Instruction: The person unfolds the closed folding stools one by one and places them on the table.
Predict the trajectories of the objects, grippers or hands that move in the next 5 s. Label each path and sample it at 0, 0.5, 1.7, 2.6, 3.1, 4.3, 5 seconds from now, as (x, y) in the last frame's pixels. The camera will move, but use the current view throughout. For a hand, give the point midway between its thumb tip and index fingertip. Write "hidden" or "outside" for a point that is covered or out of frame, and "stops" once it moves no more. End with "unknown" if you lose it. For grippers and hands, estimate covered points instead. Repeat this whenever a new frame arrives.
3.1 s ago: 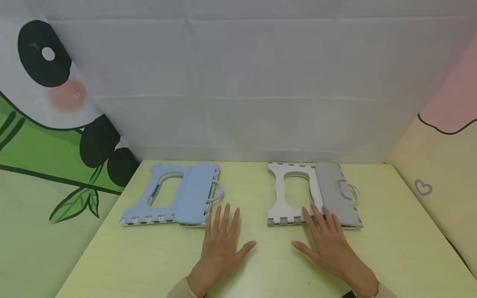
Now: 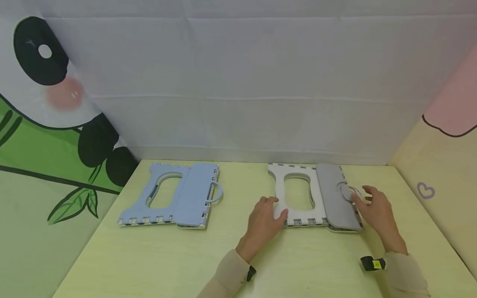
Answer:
grey and white folding stool: (315, 195) (315, 195) (316, 195) (319, 193) (321, 191) (327, 186) (328, 184)
left hand: (275, 205) (278, 205) (286, 215) (287, 218) (289, 219) (294, 222) (298, 220)
right hand: (350, 191) (350, 192) (350, 191) (355, 183) (358, 179) (365, 171) (363, 165)

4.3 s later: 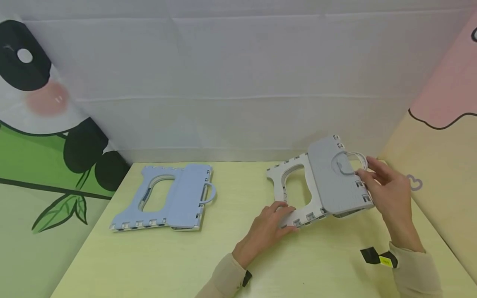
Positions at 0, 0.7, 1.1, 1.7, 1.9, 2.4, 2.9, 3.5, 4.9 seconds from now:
grey and white folding stool: (320, 181) (321, 180) (321, 179) (320, 176) (319, 176) (315, 174) (312, 174) (307, 173) (304, 172)
left hand: (289, 219) (292, 217) (297, 217) (297, 216) stops
right hand: (356, 165) (354, 160) (352, 154) (342, 147) (340, 145) (330, 143) (323, 143) (311, 146) (314, 163)

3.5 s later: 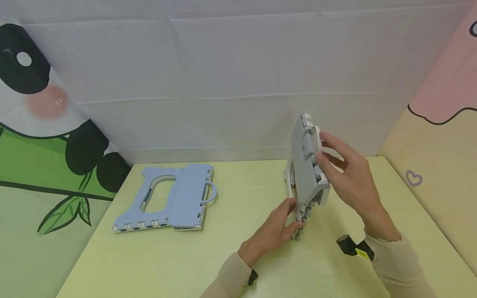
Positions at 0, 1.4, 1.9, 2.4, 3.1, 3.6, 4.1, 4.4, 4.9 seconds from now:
right hand: (311, 145) (313, 162) (315, 174) (315, 185) (308, 199) (303, 203) (300, 207) (299, 208) (296, 208)

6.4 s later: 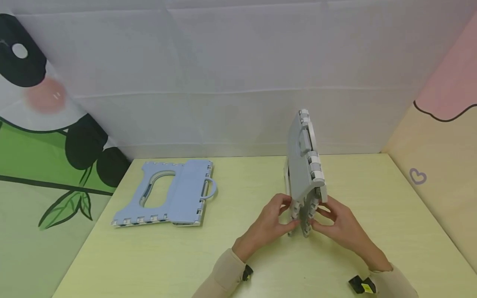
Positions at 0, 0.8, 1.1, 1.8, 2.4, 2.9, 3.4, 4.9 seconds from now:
left hand: (289, 211) (286, 210) (285, 210) (281, 209) (279, 209) (278, 208) (277, 208) (274, 208)
right hand: (302, 207) (309, 208) (310, 206) (316, 206) (320, 206) (322, 205) (324, 204) (327, 204)

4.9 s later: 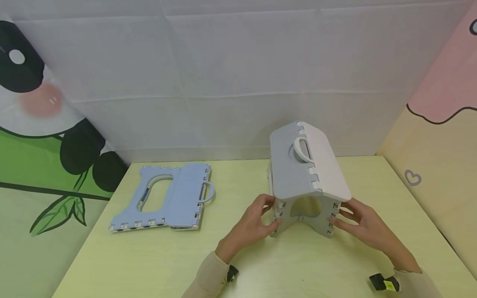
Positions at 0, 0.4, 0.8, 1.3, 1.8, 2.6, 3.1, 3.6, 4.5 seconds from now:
left hand: (272, 211) (272, 211) (272, 211) (269, 207) (262, 196) (269, 190) (279, 192) (285, 191) (286, 192)
right hand: (324, 207) (324, 206) (325, 207) (330, 205) (339, 197) (348, 185) (334, 188) (327, 191) (328, 193)

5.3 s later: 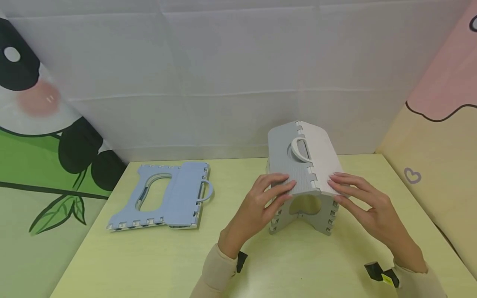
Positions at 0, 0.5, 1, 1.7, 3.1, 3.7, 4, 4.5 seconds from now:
grey and white folding stool: (306, 176) (306, 176) (307, 175) (307, 176) (323, 174) (330, 172) (332, 171) (336, 170)
left hand: (285, 191) (285, 190) (287, 190) (287, 189) (307, 187) (314, 184) (318, 184) (323, 183)
right hand: (327, 191) (328, 190) (329, 190) (329, 191) (349, 190) (356, 188) (359, 187) (363, 186)

